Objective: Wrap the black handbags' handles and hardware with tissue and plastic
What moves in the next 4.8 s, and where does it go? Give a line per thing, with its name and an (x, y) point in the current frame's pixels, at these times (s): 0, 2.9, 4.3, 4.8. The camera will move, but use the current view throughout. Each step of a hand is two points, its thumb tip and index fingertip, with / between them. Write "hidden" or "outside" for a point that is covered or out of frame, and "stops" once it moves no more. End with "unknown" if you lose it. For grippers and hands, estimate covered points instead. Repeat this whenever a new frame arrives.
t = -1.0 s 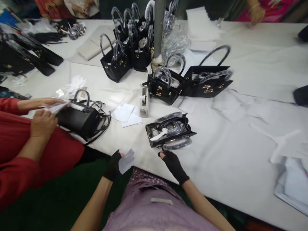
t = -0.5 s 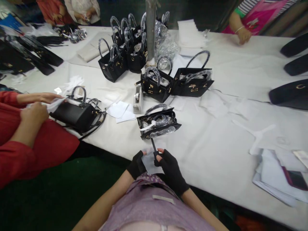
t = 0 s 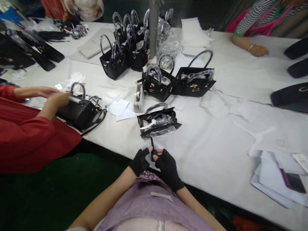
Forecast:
small white tissue sheet: (152, 160) (150, 154) (152, 152) (152, 151)
left hand: (150, 146)/(153, 149) (151, 148)/(154, 147) (143, 148)/(147, 149) (151, 151)/(155, 152)
right hand: (154, 155)/(156, 153) (152, 146)/(154, 154) (152, 145)/(156, 156) (160, 141)/(160, 149)

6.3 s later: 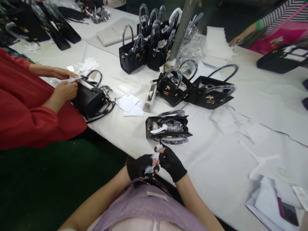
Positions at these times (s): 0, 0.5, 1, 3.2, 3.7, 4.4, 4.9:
small white tissue sheet: (154, 160) (155, 158) (154, 161) hidden hidden (155, 144) (158, 147)
left hand: (158, 160)/(158, 165) (160, 159)/(158, 161) (145, 162)/(149, 158) (125, 107)/(124, 107) (130, 107)/(126, 104) (155, 146)/(157, 148) (157, 149)/(158, 151)
right hand: (157, 157)/(157, 152) (157, 146)/(157, 146) (159, 145)/(159, 150) (149, 102)/(148, 105) unknown

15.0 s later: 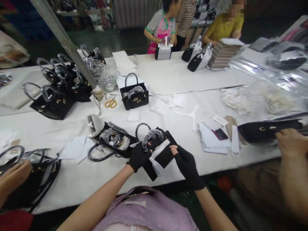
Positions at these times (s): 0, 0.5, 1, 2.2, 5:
black handbag with plastic-wrapped handles: (115, 140) (115, 140) (115, 140) (115, 140) (118, 132)
black handbag with plastic-wrapped handles: (158, 154) (160, 153) (159, 155) (157, 155) (142, 168)
folded white tissue strip: (158, 156) (157, 154) (155, 155) (151, 155) (121, 162)
left hand: (150, 150)/(151, 145) (151, 152)/(152, 145) (153, 153)/(156, 145) (150, 153)/(153, 146) (108, 125)/(105, 129)
right hand: (172, 149)/(168, 148) (162, 153)/(159, 149) (167, 153)/(160, 150) (169, 149)/(170, 133) (143, 157)/(146, 151)

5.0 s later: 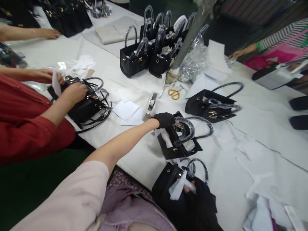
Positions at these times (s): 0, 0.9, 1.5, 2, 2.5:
black handbag with plastic-wrapped handles: (179, 137) (172, 137) (183, 131) (185, 128) (187, 125)
black handbag with plastic-wrapped handles: (177, 192) (175, 195) (175, 197) (153, 184) (154, 185)
folded white tissue strip: (182, 184) (181, 184) (177, 186) (145, 168) (154, 168)
left hand: (177, 124)/(172, 124) (161, 135)/(157, 139) (180, 128)/(179, 127) unknown
right hand: (186, 184)/(190, 179) (186, 184)/(190, 181) (182, 187)/(186, 184) (153, 172)/(155, 164) (158, 167)/(157, 168)

